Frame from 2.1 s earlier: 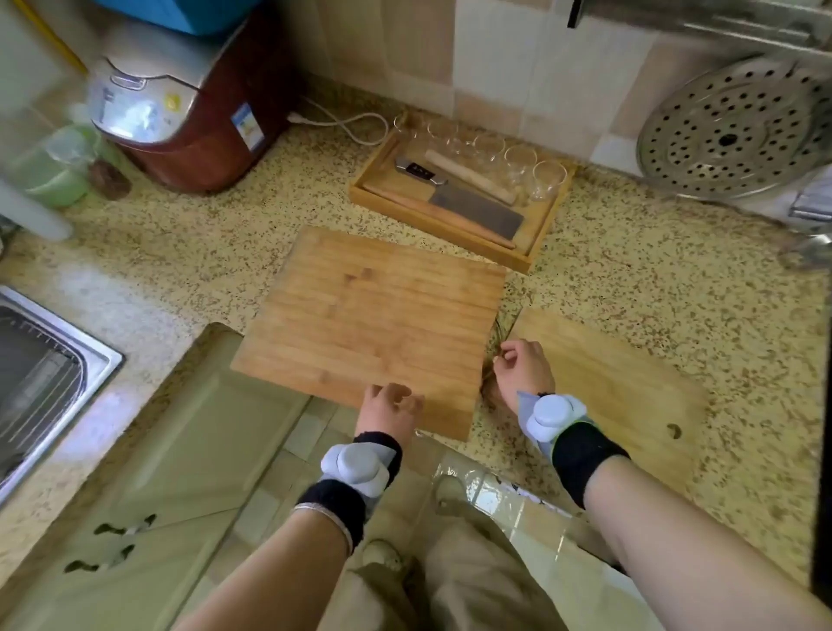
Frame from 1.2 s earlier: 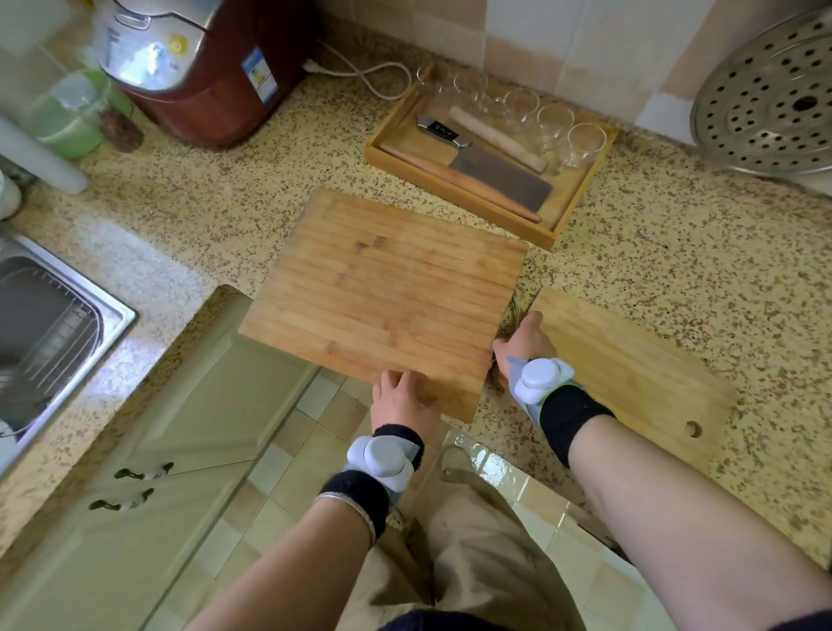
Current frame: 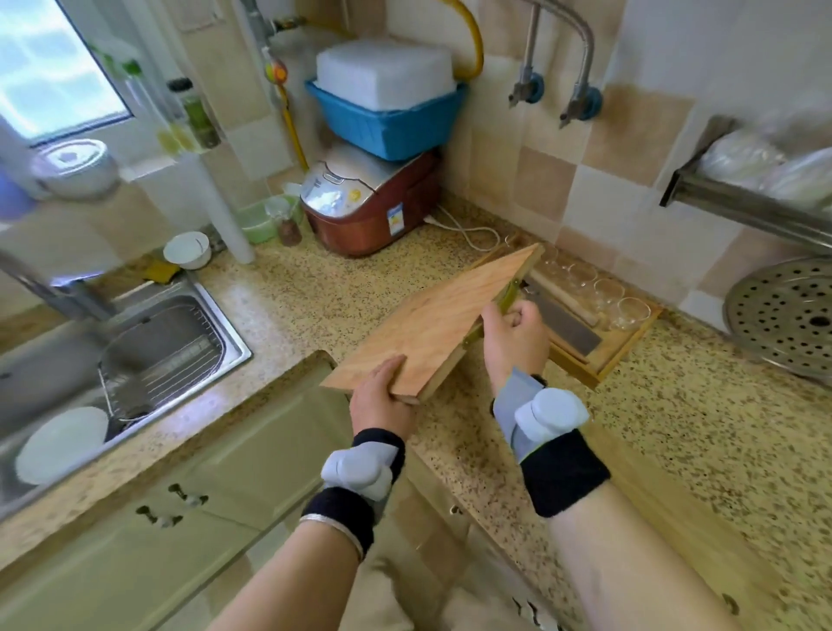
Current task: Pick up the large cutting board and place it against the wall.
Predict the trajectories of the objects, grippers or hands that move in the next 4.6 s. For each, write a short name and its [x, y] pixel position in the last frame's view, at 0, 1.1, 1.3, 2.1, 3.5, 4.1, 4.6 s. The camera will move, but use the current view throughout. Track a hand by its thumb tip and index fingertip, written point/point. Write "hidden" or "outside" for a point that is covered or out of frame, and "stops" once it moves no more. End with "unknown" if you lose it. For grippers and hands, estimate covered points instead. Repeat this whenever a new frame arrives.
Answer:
large wooden cutting board with metal handle: [435, 323] [333, 260] [328, 257] [332, 254] [226, 263] [72, 360] outside
left hand: [397, 391]/[404, 355] [300, 289]/[292, 279] [298, 296]/[289, 283] [282, 285]/[273, 267] [141, 282]/[103, 263] outside outside
right hand: [486, 306]/[504, 322] [312, 154]/[321, 168] [327, 165]/[324, 175] [376, 193]/[390, 194] [292, 181]/[288, 197] [128, 243]/[128, 262] outside

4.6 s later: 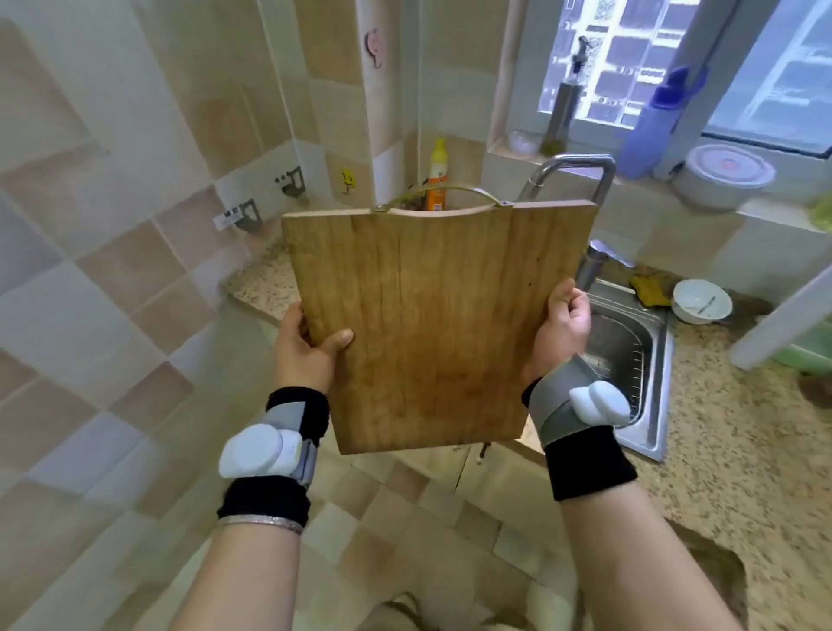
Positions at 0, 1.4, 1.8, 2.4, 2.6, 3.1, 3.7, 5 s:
large wooden cutting board with metal handle: [435, 328] [305, 236] [277, 211] [240, 186] [234, 178] [224, 109] [210, 40] [231, 86]
left hand: [350, 326]/[323, 298] [235, 256]/[200, 241] [211, 226]/[179, 209] [180, 198]/[151, 182] [177, 194]/[148, 179] [166, 117]/[127, 98] [153, 59]/[108, 37] [200, 120]/[171, 90]
right hand: [566, 281]/[548, 294] [385, 180]/[377, 195] [357, 159]/[349, 173] [321, 137]/[311, 147] [315, 128]/[305, 137] [308, 52]/[300, 67] outside [283, 40]/[283, 59]

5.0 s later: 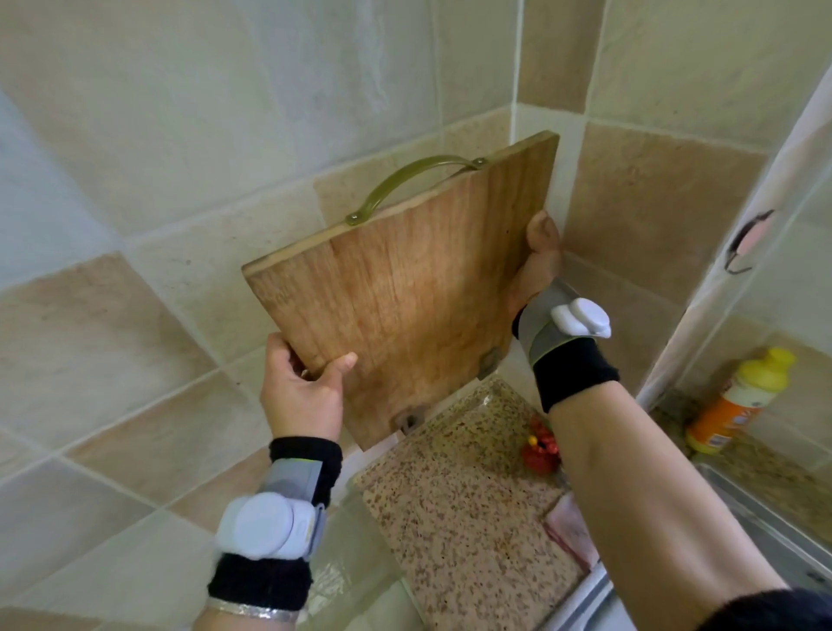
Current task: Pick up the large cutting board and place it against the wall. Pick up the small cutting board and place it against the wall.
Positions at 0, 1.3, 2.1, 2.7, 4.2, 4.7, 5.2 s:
large wooden cutting board with metal handle: [416, 289] [398, 286] [403, 291] [402, 298] hidden hidden hidden
left hand: [354, 354]/[318, 330] [329, 347]/[309, 378] [333, 358]/[315, 404] [354, 417]/[346, 443] unknown
right hand: [519, 210]/[505, 220] [486, 260]/[505, 252] [479, 293]/[500, 290] [479, 384]/[472, 393] unknown

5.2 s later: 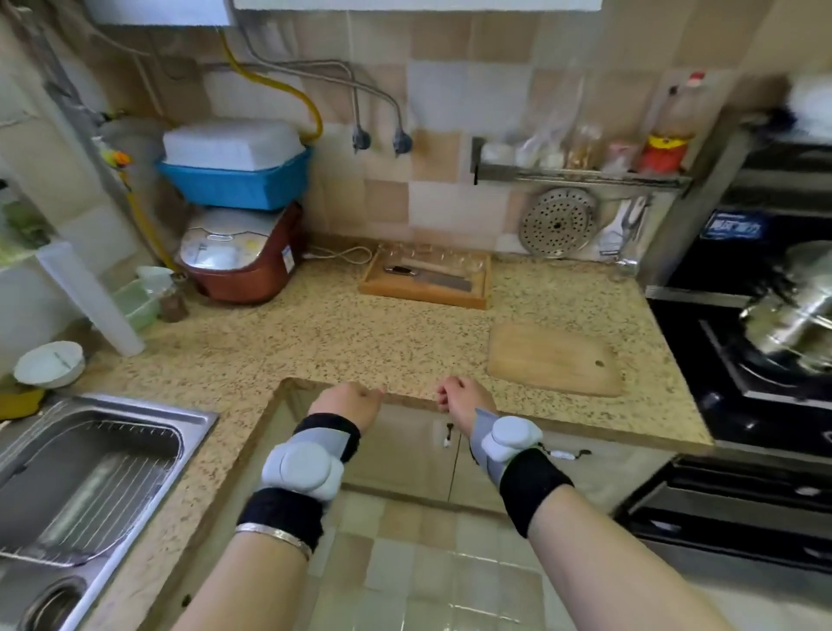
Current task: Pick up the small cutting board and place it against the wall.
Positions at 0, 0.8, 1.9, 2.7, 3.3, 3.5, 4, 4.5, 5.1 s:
small wooden cutting board with hole: [554, 359] [554, 359] [554, 359] [554, 359] [554, 359] [554, 359] [555, 349] [563, 312] [543, 262]
left hand: [380, 385]/[369, 419] [434, 360]/[415, 387] [562, 312]/[549, 334] [560, 338]/[550, 352] [567, 356]/[552, 359] [565, 357]/[552, 361] [570, 354]/[561, 356] [591, 315]/[571, 307] [550, 252]/[536, 264]
right hand: [443, 377]/[432, 397] [490, 371]/[475, 386] [603, 329]/[595, 342] [599, 355]/[596, 356] [603, 360]/[611, 366] [601, 361]/[612, 366] [604, 350]/[613, 352] [597, 297]/[601, 298] [540, 244]/[549, 250]

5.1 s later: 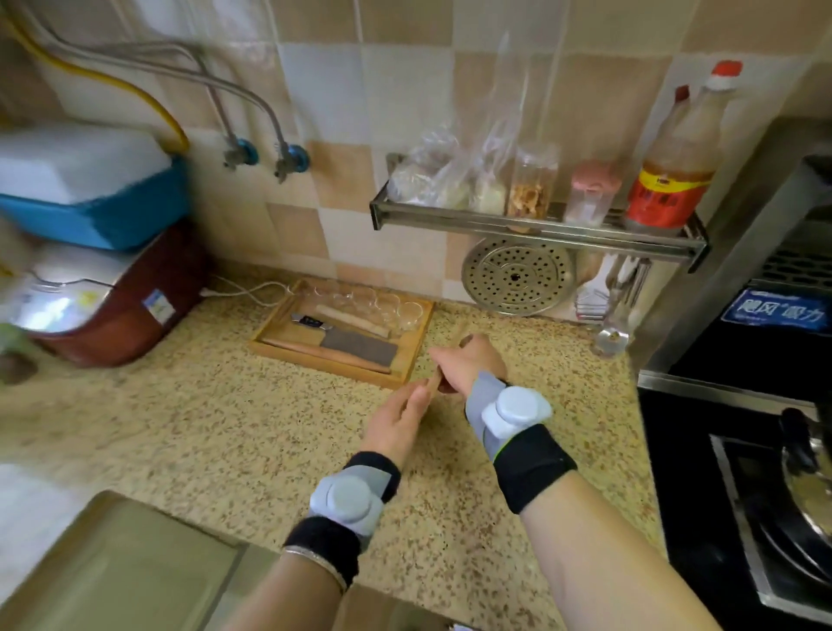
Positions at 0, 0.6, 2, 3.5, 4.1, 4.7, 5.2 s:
small wooden cutting board with hole: [438, 377] [405, 393] [184, 511] outside hidden hidden hidden
left hand: [427, 384]/[426, 381] [376, 413]/[362, 403] [97, 545]/[69, 549] unknown
right hand: [433, 351]/[456, 352] [446, 325]/[457, 315] [212, 426]/[218, 427] outside unknown

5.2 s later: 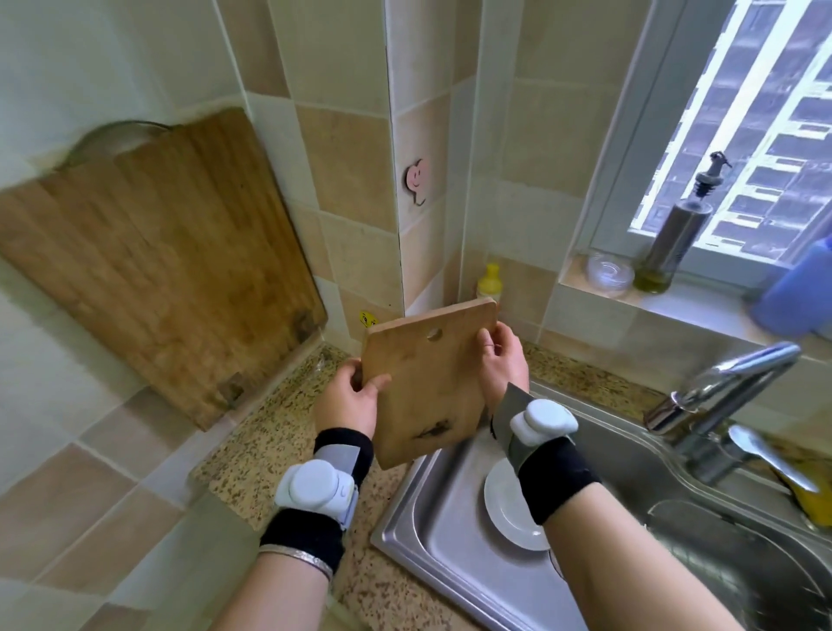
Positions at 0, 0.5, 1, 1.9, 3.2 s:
small wooden cutting board with hole: [429, 383] [429, 308] [436, 267] [447, 277] [440, 278]
left hand: [386, 370]/[373, 370] [393, 299]/[375, 302] [411, 285]/[395, 281] [437, 302]/[419, 295] [424, 319]/[417, 338]
right hand: [483, 329]/[484, 323] [486, 253]/[486, 255] [478, 208]/[476, 206] [472, 232]/[468, 233] [449, 268]/[461, 269]

